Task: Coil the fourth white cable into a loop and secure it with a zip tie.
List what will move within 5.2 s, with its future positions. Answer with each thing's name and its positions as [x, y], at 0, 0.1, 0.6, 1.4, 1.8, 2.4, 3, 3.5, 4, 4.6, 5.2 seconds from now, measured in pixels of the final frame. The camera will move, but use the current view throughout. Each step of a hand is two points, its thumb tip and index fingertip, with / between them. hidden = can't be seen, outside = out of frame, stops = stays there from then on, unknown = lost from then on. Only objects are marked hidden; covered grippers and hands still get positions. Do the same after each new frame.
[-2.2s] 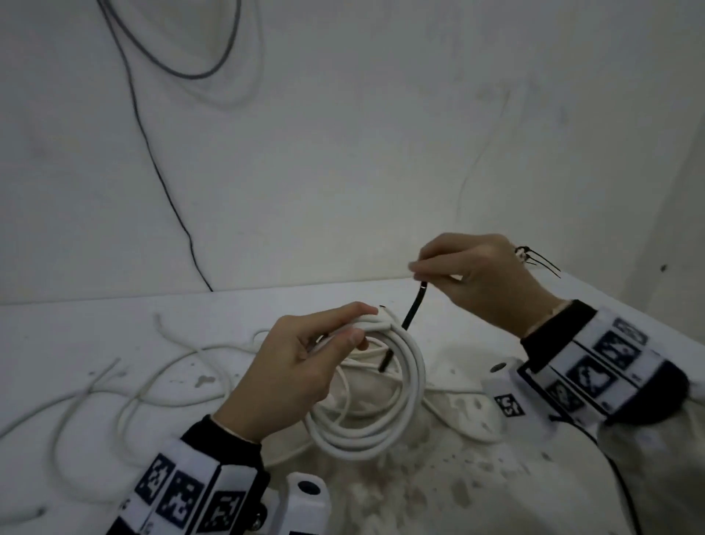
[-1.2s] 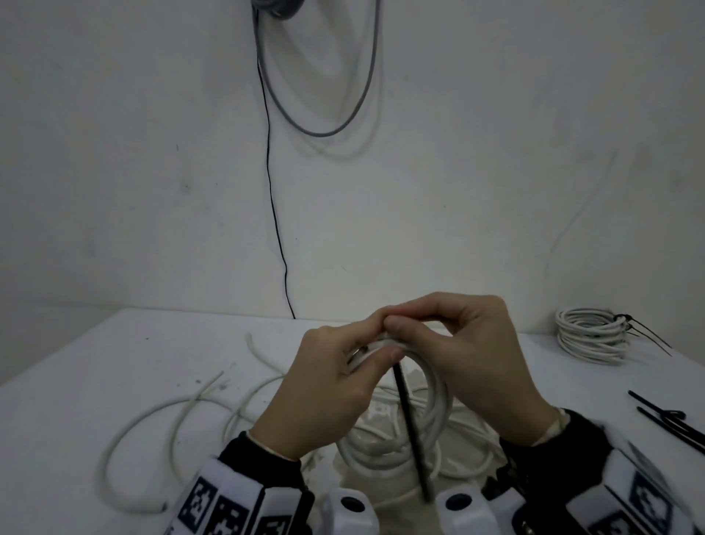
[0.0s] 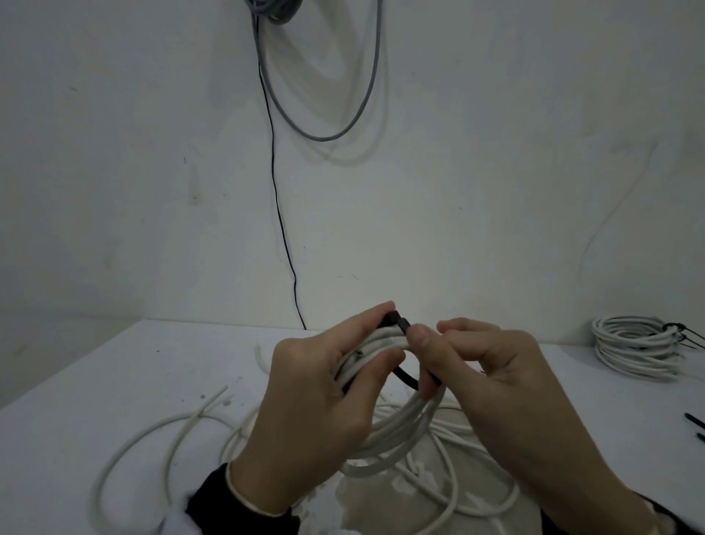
white cable, larger coil: [386, 406] [388, 406] [390, 409] [391, 399] [396, 404] [421, 436] [435, 476] [424, 458] [448, 438] [482, 430] [493, 396]
black zip tie: [403, 351] [405, 353] [410, 356] [411, 341] [415, 343] [438, 381] [474, 382] [461, 364] [490, 338] [544, 313] [555, 297]
left hand: [405, 348]/[405, 294] [410, 352]/[410, 296] [410, 356]/[411, 301] [406, 349]/[403, 299] [410, 351]/[409, 305] [434, 383]/[439, 348] [467, 418]/[477, 381] [455, 407]/[472, 379] [478, 380]/[490, 364] [530, 365]/[533, 350] [478, 234]/[510, 332]
right hand: [406, 328]/[426, 403] [416, 341]/[422, 407] [423, 330]/[428, 402] [408, 362]/[423, 361] [413, 365]/[413, 358] [460, 326]/[432, 328] [489, 318]/[485, 326] [454, 327]/[444, 336] [486, 300]/[489, 331] [552, 278]/[547, 289] [577, 271]/[520, 368]

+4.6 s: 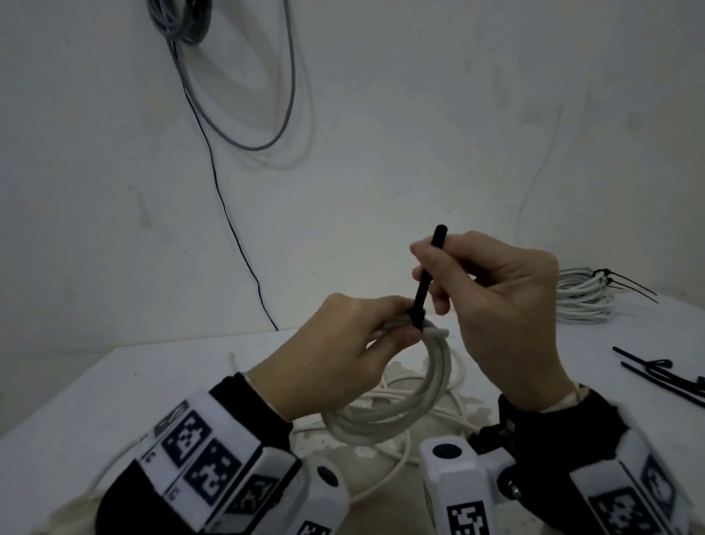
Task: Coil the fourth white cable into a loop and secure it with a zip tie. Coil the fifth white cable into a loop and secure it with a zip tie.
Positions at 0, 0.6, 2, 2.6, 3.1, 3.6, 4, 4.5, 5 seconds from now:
white cable, larger coil: [391, 386] [383, 355] hidden hidden hidden [556, 272] stops
black zip tie: [425, 281] [426, 267] hidden hidden hidden [598, 268] stops
white cable, smaller coil: hidden hidden hidden hidden hidden hidden [278, 478] [312, 253] [269, 342]
left hand: [422, 326]/[431, 314] [351, 225]/[399, 302] unknown
right hand: [422, 252]/[415, 261] [434, 243]/[412, 330] unknown

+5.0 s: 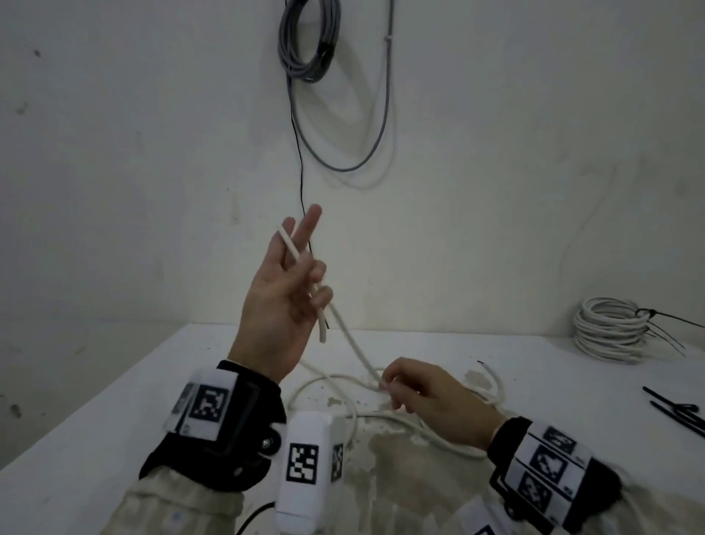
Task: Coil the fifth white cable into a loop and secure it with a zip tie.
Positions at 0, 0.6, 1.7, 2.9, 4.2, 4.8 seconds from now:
white cable, smaller coil: [347, 336] [399, 333] [376, 325] [355, 354] [368, 337] [343, 313]
left hand: [312, 254]/[309, 216] [398, 314]/[405, 359] [354, 311]/[391, 331] [344, 302]/[351, 343] [357, 317]/[384, 325] [313, 285]/[339, 291]
right hand: [389, 384]/[384, 394] [405, 319]/[389, 293] [439, 270]/[424, 286] [362, 330]/[351, 331] [387, 315]/[380, 320] [385, 321]/[367, 321]

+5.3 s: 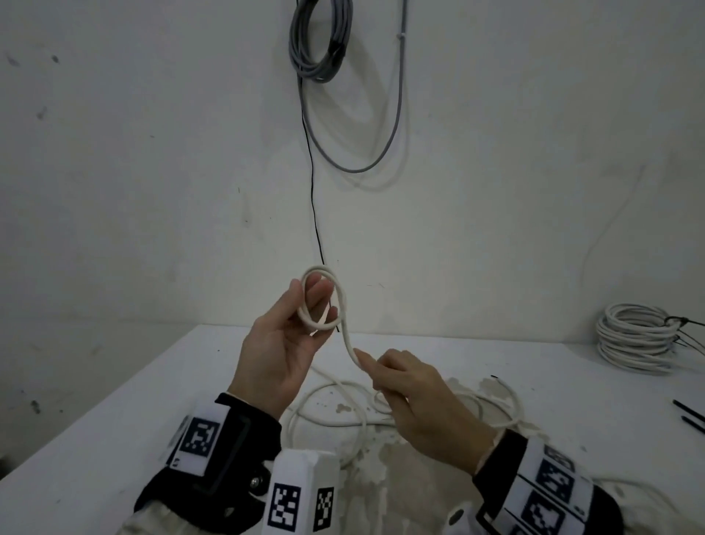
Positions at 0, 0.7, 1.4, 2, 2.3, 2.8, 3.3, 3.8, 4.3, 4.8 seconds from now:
white cable, smaller coil: [323, 300] [362, 318] [369, 355] [326, 330] [334, 338] [380, 402] [436, 399] [463, 353] [443, 361] [451, 384]
left hand: [298, 279]/[320, 274] [378, 324]/[375, 309] [339, 311]/[375, 339] [309, 304]/[334, 302] [333, 317]/[355, 307] [377, 357]/[382, 399] [452, 342]/[456, 391] [443, 335]/[460, 344] [418, 319]/[414, 357] [445, 344]/[460, 364]
right hand: [380, 373]/[352, 343] [401, 327]/[395, 327] [382, 336]/[373, 333] [372, 402]/[356, 348] [384, 419]/[351, 398] [393, 368]/[373, 344] [462, 371]/[442, 353] [480, 341]/[465, 333] [460, 352]/[444, 339] [472, 372]/[451, 354]

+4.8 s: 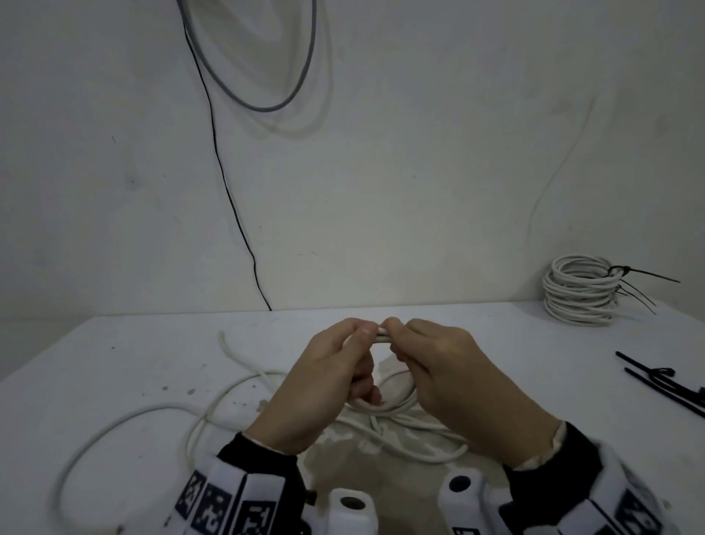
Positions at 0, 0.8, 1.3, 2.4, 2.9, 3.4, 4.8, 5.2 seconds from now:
white cable, smaller coil: [382, 372] [388, 360] [387, 360] [443, 357] [586, 404] [528, 398] [333, 420] [340, 417]
black zip tie: hidden hidden hidden outside [700, 393] [644, 335] [350, 333] [340, 418]
black zip tie with hooked end: hidden hidden hidden [678, 376] [678, 376] [637, 355] hidden hidden
left hand: [371, 322]/[392, 345] [365, 312]/[375, 346] [368, 317]/[392, 323] [422, 323]/[435, 303] [560, 363]/[585, 351] [503, 360]/[525, 349] [334, 380]/[354, 370] [342, 377]/[362, 365]
right hand: [408, 353]/[383, 333] [395, 330]/[386, 322] [399, 325]/[384, 308] [480, 337]/[459, 297] outside [680, 353]/[672, 355] [394, 287]/[392, 299] [376, 351]/[378, 377]

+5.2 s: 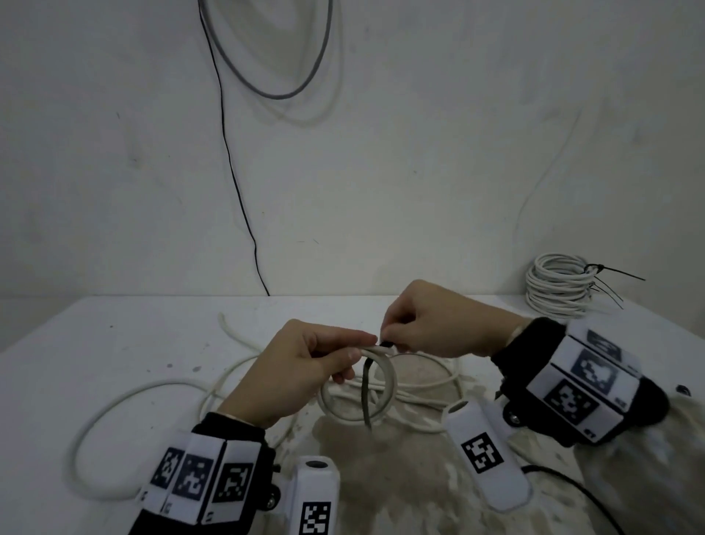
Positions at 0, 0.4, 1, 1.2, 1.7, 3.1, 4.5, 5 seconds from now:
white cable, smaller coil: [358, 386] [349, 380] [327, 347] [329, 344] [341, 353] [362, 374] [373, 396] [378, 400]
black zip tie: [367, 381] [351, 379] [319, 326] [334, 315] [352, 314] [377, 322] [400, 336] [414, 314]
left hand: [359, 351]/[379, 339] [347, 341]/[366, 325] [318, 313]/[331, 300] [317, 310]/[328, 290] [332, 311]/[346, 289] [356, 327]/[375, 310] [367, 351]/[386, 345] [377, 352]/[399, 346]
right hand: [387, 329]/[390, 352] [346, 320]/[361, 339] [329, 364]/[318, 339] [351, 321]/[343, 333] [357, 316]/[356, 341] [373, 307]/[365, 331] [407, 290]/[407, 306] [432, 278]/[417, 282]

